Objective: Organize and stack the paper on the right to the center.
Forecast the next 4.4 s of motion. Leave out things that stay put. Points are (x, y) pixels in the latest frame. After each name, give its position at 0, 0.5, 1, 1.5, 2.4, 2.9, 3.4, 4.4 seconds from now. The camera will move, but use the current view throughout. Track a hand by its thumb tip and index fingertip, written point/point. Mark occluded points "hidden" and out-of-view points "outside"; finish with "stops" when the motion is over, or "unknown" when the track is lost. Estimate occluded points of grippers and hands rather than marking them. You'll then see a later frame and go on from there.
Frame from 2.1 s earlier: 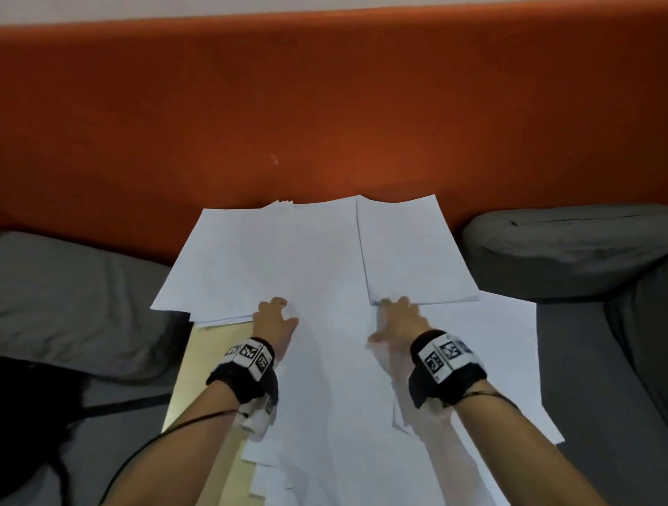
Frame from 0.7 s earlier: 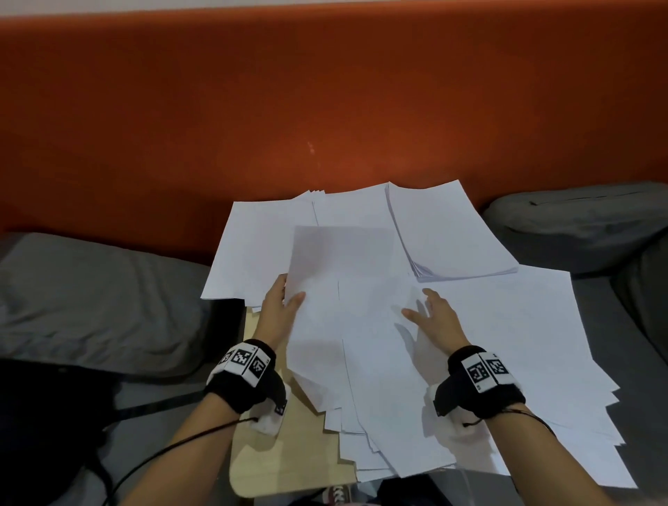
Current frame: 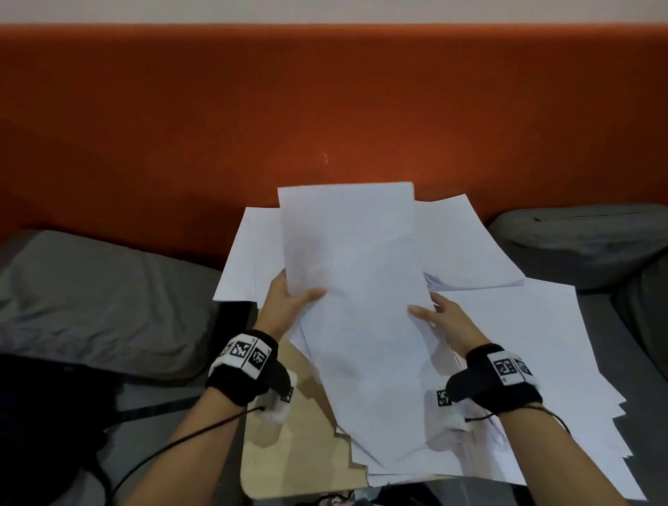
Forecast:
stack of white paper sheets: (360, 308) (376, 218) (390, 270) (420, 261) (430, 282) (404, 271) (442, 302) (434, 313)
left hand: (325, 287)/(317, 264) (323, 248)/(327, 242) (345, 275)/(345, 264) (349, 308)/(354, 275) (364, 324)/(366, 321) (355, 267)/(354, 251) (339, 342)/(347, 335) (363, 290)/(372, 285)
right hand: (405, 307)/(411, 294) (432, 241)/(428, 227) (423, 269)/(427, 263) (459, 251)/(464, 242) (465, 284)/(462, 277) (435, 272)/(440, 258) (473, 308)/(475, 306) (457, 318)/(459, 318)

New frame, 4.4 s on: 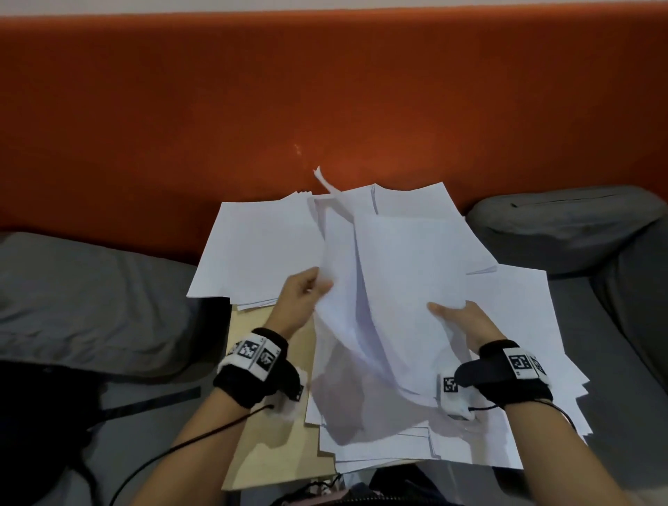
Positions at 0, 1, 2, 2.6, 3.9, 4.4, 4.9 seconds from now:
stack of white paper sheets: (402, 303) (356, 232) (381, 251) (403, 328) (400, 329) (392, 323) (351, 290)
left hand: (328, 282)/(337, 276) (293, 249)/(300, 232) (320, 322)/(329, 312) (311, 331)/(315, 325) (343, 327)/(335, 330) (331, 278)/(328, 290) (318, 264)/(333, 246)
right hand: (426, 306)/(430, 306) (396, 249)/(399, 232) (419, 252)/(417, 247) (440, 319)/(440, 323) (436, 316)/(437, 322) (422, 307)/(420, 310) (381, 279)/(388, 282)

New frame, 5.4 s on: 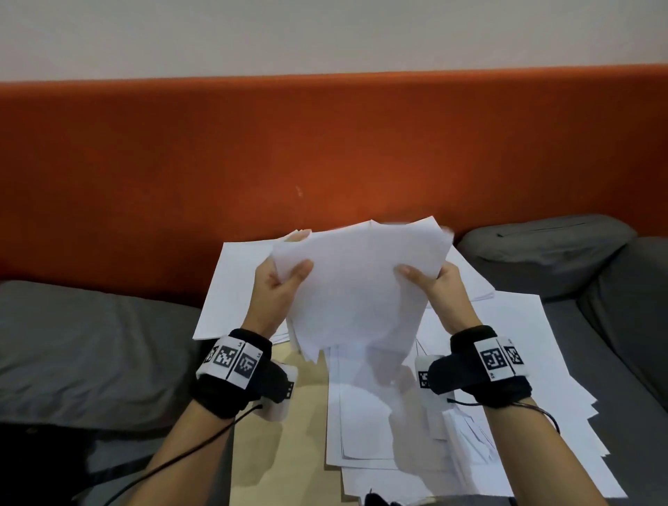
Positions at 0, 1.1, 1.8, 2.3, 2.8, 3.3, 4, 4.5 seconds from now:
stack of white paper sheets: (360, 290) (414, 266) (418, 361) (416, 361) (418, 362) (418, 362) (396, 372) (389, 266)
left hand: (311, 259)/(314, 249) (346, 309)/(355, 301) (343, 373)/(347, 372) (347, 372)/(335, 356) (345, 367)/(331, 353) (348, 371)/(351, 371) (360, 359)/(361, 344) (331, 286)/(335, 270)
right hand: (397, 264)/(400, 255) (454, 266)/(454, 257) (454, 354)/(454, 353) (451, 351)/(452, 351) (451, 352)/(453, 353) (452, 354)/(455, 355) (423, 360)/(424, 363) (421, 278)/(420, 259)

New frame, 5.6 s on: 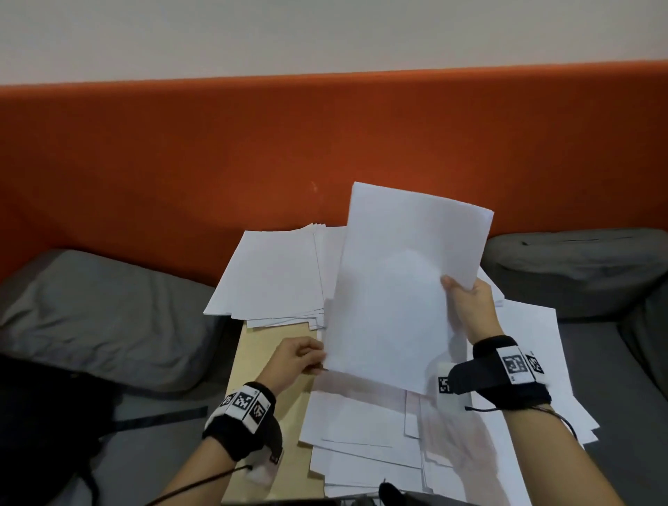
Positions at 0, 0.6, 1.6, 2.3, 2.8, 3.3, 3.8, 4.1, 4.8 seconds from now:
stack of white paper sheets: (402, 287) (399, 373) (385, 373) (347, 273) (348, 304) (344, 293) (345, 284) (342, 295) (370, 286)
left hand: (321, 354)/(324, 354) (331, 361)/(335, 359) (352, 340)/(352, 312) (297, 271)/(282, 257) (296, 268)/(292, 258) (292, 265)/(282, 247) (295, 255)/(292, 243) (285, 259)/(285, 252) (310, 288)/(318, 292)
right hand: (444, 276)/(442, 272) (436, 350)/(438, 354) (414, 339)/(417, 344) (388, 265)/(391, 254) (382, 286)/(401, 266) (373, 276)/(382, 261) (393, 246)/(399, 235) (384, 300)/(385, 304) (392, 317)/(397, 309)

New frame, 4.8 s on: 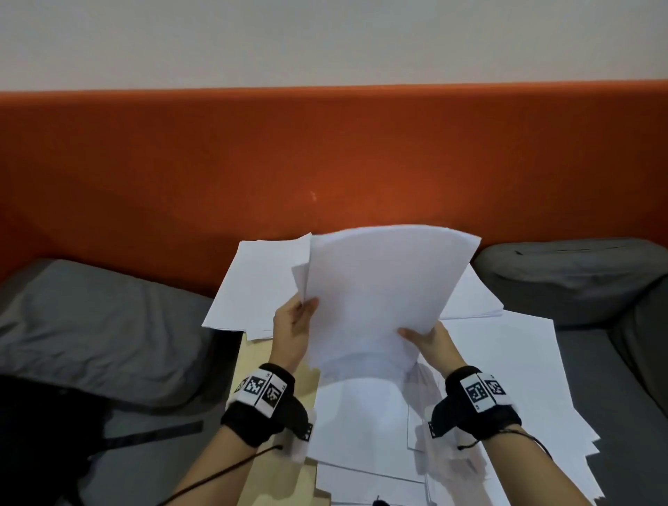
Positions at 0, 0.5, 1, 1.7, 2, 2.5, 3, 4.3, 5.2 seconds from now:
stack of white paper sheets: (374, 297) (342, 258) (356, 233) (361, 296) (402, 328) (402, 369) (390, 376) (341, 255) (370, 301)
left hand: (315, 300)/(323, 304) (277, 256)/(286, 252) (288, 249)/(288, 238) (320, 301)/(321, 291) (321, 363)/(322, 364) (333, 367)/(328, 370) (336, 363)/(343, 371) (286, 280)/(280, 261) (314, 301)/(318, 293)
right hand: (396, 328)/(400, 320) (393, 315)/(391, 307) (403, 259)/(401, 247) (394, 306)/(394, 307) (445, 331)/(443, 337) (441, 364)/(442, 368) (426, 366)/(430, 372) (401, 279)/(394, 272) (408, 294)/(406, 288)

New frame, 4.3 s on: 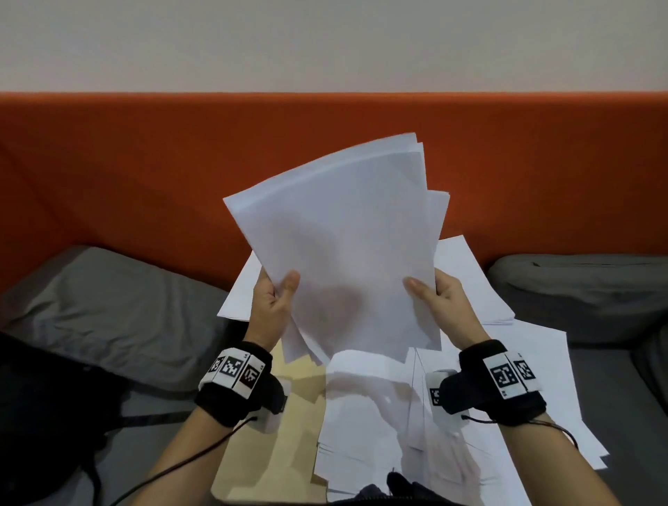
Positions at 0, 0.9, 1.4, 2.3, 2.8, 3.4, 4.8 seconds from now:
stack of white paper sheets: (350, 250) (376, 298) (400, 374) (415, 331) (423, 301) (428, 355) (417, 384)
left hand: (296, 272)/(292, 253) (322, 295)/(327, 287) (331, 365)/(331, 358) (347, 369)/(352, 360) (358, 314)/(351, 302) (327, 358)/(333, 349) (338, 373)/(331, 362)
right hand: (406, 277)/(400, 270) (414, 293)/(413, 288) (436, 366)/(440, 373) (451, 332)/(453, 335) (453, 324)/(457, 313) (457, 366)/(459, 370) (450, 390)/(456, 394)

